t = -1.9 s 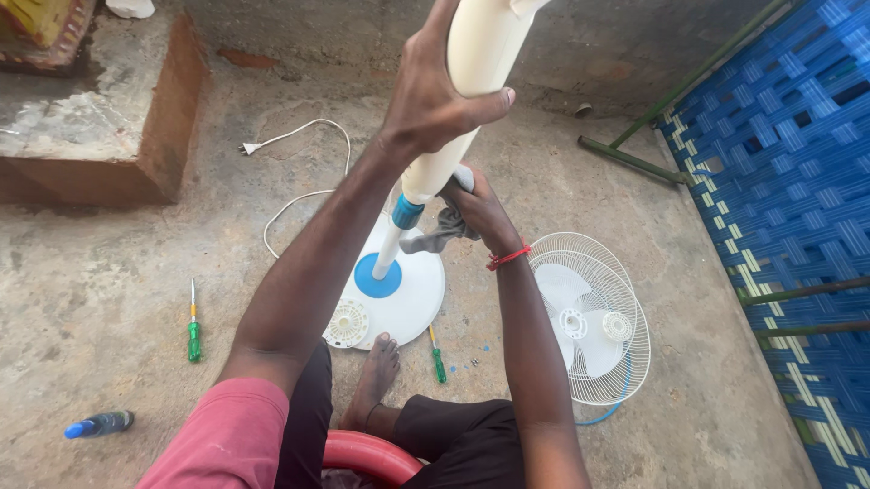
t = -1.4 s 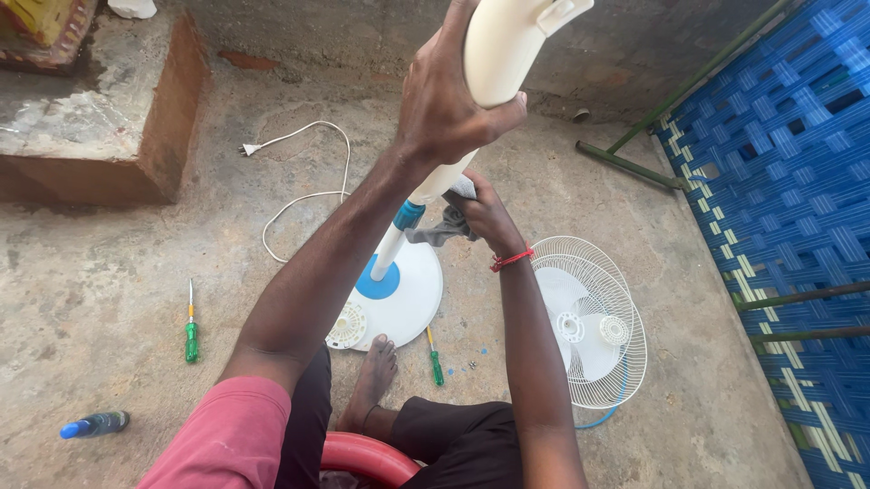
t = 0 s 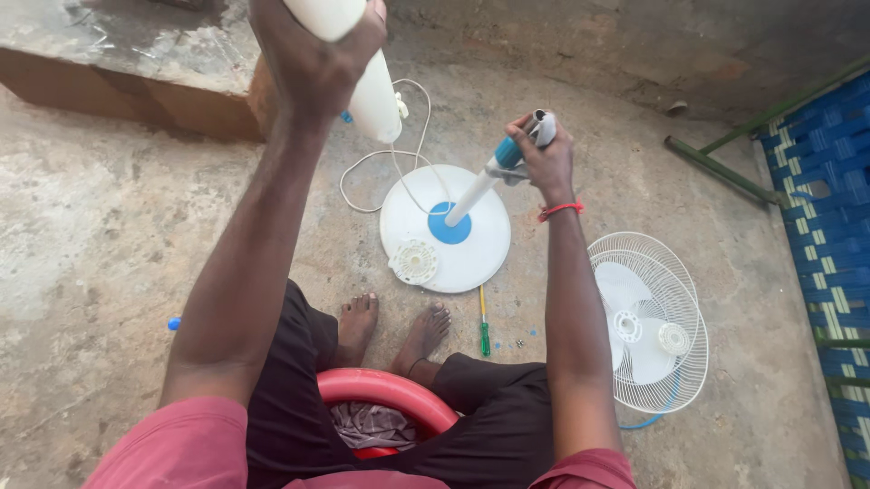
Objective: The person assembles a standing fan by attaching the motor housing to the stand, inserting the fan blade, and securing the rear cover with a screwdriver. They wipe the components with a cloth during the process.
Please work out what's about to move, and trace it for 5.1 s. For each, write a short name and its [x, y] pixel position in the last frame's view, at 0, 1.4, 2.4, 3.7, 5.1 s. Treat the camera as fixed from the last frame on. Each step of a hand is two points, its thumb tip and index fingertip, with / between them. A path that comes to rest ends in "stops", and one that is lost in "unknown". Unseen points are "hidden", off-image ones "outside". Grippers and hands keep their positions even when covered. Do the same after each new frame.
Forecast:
white fan motor housing with neck: [351, 48] [430, 248] [420, 249] [403, 267] [410, 237]
grey cleaning cloth: [523, 152] hidden [469, 321] [463, 351] [482, 323]
left hand: [378, 9]/outside [412, 259]/[404, 244] [426, 287]/[407, 266] [416, 224]/[418, 212] [398, 177]/[387, 184]
right hand: [511, 127]/[521, 125] [417, 274]/[415, 255] [453, 285]/[445, 258] [452, 318]/[443, 317] [472, 312]/[483, 298]

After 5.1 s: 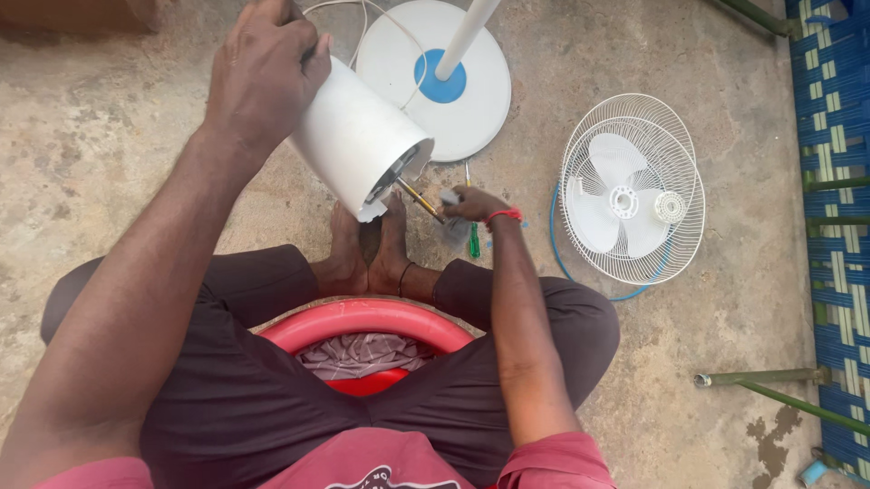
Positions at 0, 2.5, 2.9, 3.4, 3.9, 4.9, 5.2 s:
white fan motor housing with neck: [356, 136] [336, 136] [365, 126] [370, 138] [379, 152] stops
grey cleaning cloth: [454, 220] [425, 232] stops
small white oscillation knob: hidden [573, 186] [523, 168] [334, 28] [330, 64] [334, 67] [333, 71]
left hand: [321, 48]/[309, 61] [318, 68]/[301, 70] [318, 18]/[327, 39] [364, 115]/[350, 55] [383, 124]/[368, 68] [386, 117]/[371, 63] [380, 127]/[365, 66]
right hand: [443, 211]/[452, 192] [572, 193]/[577, 186] [522, 164]/[519, 158] [345, 33]/[340, 1] [348, 60]/[331, 45] [352, 66]/[330, 44] [344, 70]/[337, 44]

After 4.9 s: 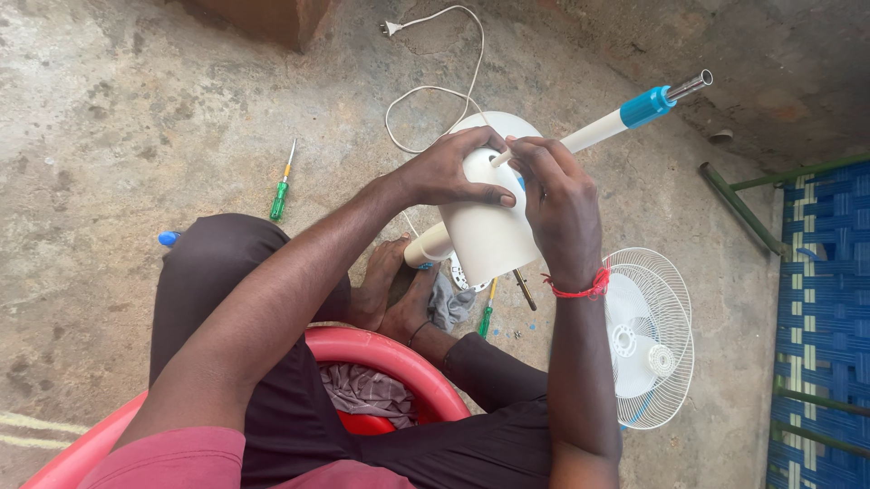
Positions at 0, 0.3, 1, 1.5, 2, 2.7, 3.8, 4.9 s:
white fan motor housing with neck: [487, 227] [487, 227] [490, 226] [493, 226] [488, 223] [495, 221] [494, 211] [484, 207]
small white oscillation knob: [502, 158] [498, 160] [493, 160] [494, 162] [502, 155] [503, 153] [506, 137] hidden
left hand: [507, 205]/[501, 156] [502, 211]/[504, 159] [504, 211]/[504, 153] [506, 211]/[504, 157] [505, 206]/[502, 150] [506, 208]/[507, 150] [503, 190]/[497, 134] [499, 183]/[494, 137]
right hand: [516, 163]/[509, 142] [508, 163]/[512, 143] [495, 140]/[527, 158] [494, 160]/[525, 159] [493, 161]/[528, 154] [491, 158]/[524, 146] [499, 149]/[528, 138] [487, 145]/[515, 127]

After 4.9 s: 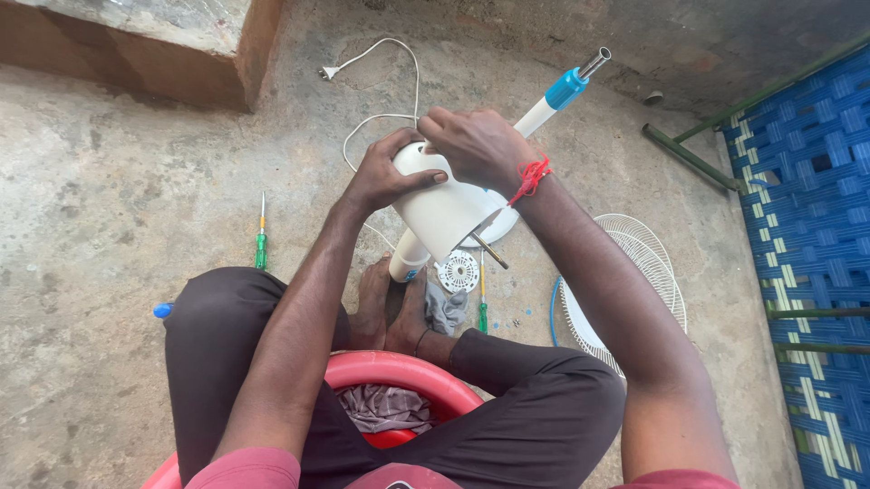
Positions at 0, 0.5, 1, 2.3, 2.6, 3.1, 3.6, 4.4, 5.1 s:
white fan motor housing with neck: [439, 206] [443, 207] [441, 208] [443, 201] [439, 198] [443, 194] [444, 197] [435, 184] [438, 174]
small white oscillation knob: hidden [433, 142] hidden hidden [418, 120] stops
left hand: [444, 182]/[431, 145] [446, 182]/[429, 140] [445, 188]/[428, 140] [426, 138]/[434, 146] [425, 131]/[438, 146] [426, 132]/[433, 145] [425, 131]/[435, 145] [426, 135]/[418, 135] [423, 128]/[417, 125]
right hand: [423, 152]/[443, 130] [431, 158]/[451, 139] [427, 157]/[441, 139] [504, 187]/[509, 210] [496, 234]/[485, 258] [492, 231]/[485, 247] [493, 232]/[488, 250] [497, 245]/[501, 251] [437, 261]/[483, 264]

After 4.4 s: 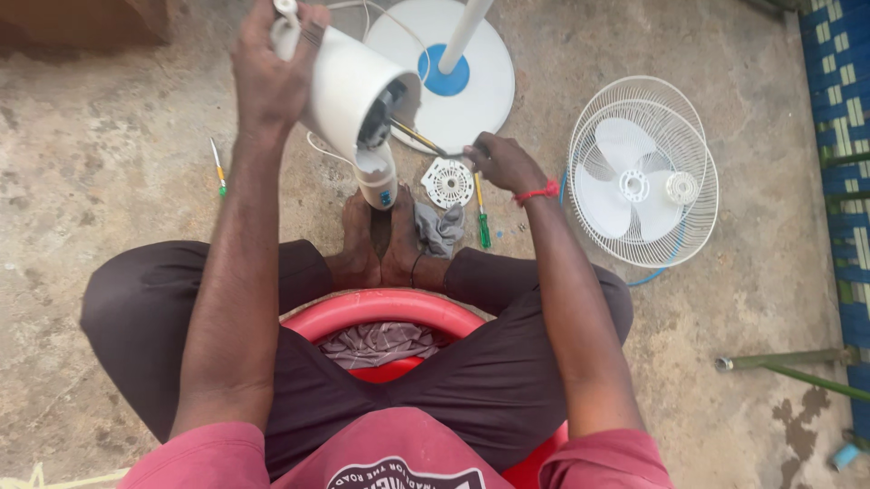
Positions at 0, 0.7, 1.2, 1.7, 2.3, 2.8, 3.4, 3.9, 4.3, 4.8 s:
white fan motor housing with neck: [351, 88] [348, 75] [359, 90] [348, 80] [375, 142] [388, 145] [371, 123] [373, 125] [383, 130] [380, 136]
grey cleaning cloth: [439, 228] [439, 228] [439, 228] [439, 228] [439, 228] [439, 228] [426, 218] outside outside outside
round white perforated motor cover: [449, 182] [445, 167] [443, 172] [452, 164] [511, 74] [462, 25] outside outside outside outside
left hand: [317, 20]/[311, 23] [309, 11]/[302, 6] [321, 25]/[312, 18] [312, 13]/[300, 12] [384, 64]/[378, 4] [415, 48]/[399, 33] outside outside [400, 34]/outside [374, 3]/outside
right hand: [465, 150]/[473, 156] [413, 175]/[467, 169] [407, 173]/[457, 152] [428, 162]/[451, 128] [598, 60]/[496, 11] [550, 18]/[485, 15] [427, 192]/[442, 179] [527, 6]/outside [393, 51]/outside [465, 4]/outside

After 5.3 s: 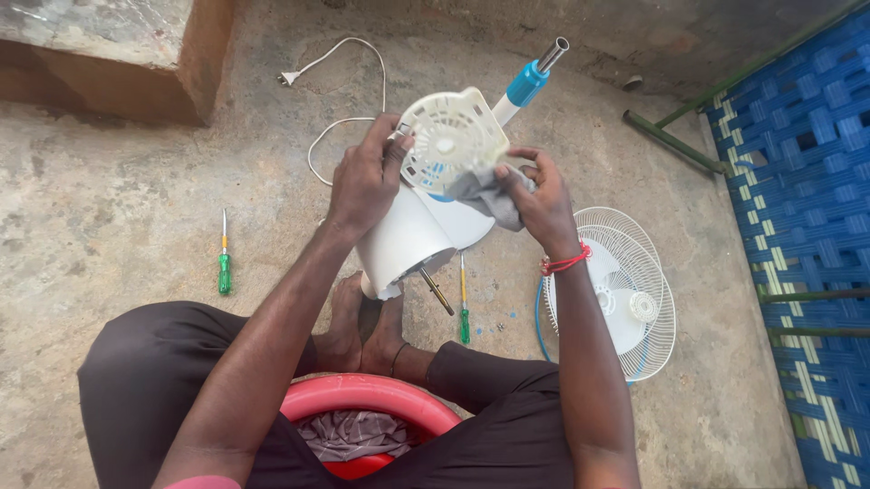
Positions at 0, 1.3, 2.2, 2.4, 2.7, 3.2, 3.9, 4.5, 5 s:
white fan motor housing with neck: [404, 240] [407, 245] [404, 255] [404, 246] [407, 247] [401, 246] [360, 198] [360, 204] [361, 206]
grey cleaning cloth: [492, 192] [443, 165] [485, 188] [480, 248] [413, 280] stops
round white perforated motor cover: [450, 143] [443, 141] [440, 170] [434, 153] [439, 156] [464, 157] [423, 265] [431, 267] [435, 264]
left hand: [409, 139]/[406, 130] [418, 155]/[413, 113] [422, 161]/[416, 122] [414, 151]/[402, 113] [426, 157]/[412, 113] [410, 149]/[423, 141] [341, 117]/[351, 120] [338, 123]/[348, 125] [339, 124]/[349, 127]
right hand: [495, 171]/[500, 155] [448, 203]/[438, 179] [506, 200]/[486, 173] [485, 253]/[481, 244] [457, 213]/[496, 148] [437, 200]/[497, 122] [391, 310]/[442, 224] [395, 308]/[450, 244] [398, 304]/[453, 245]

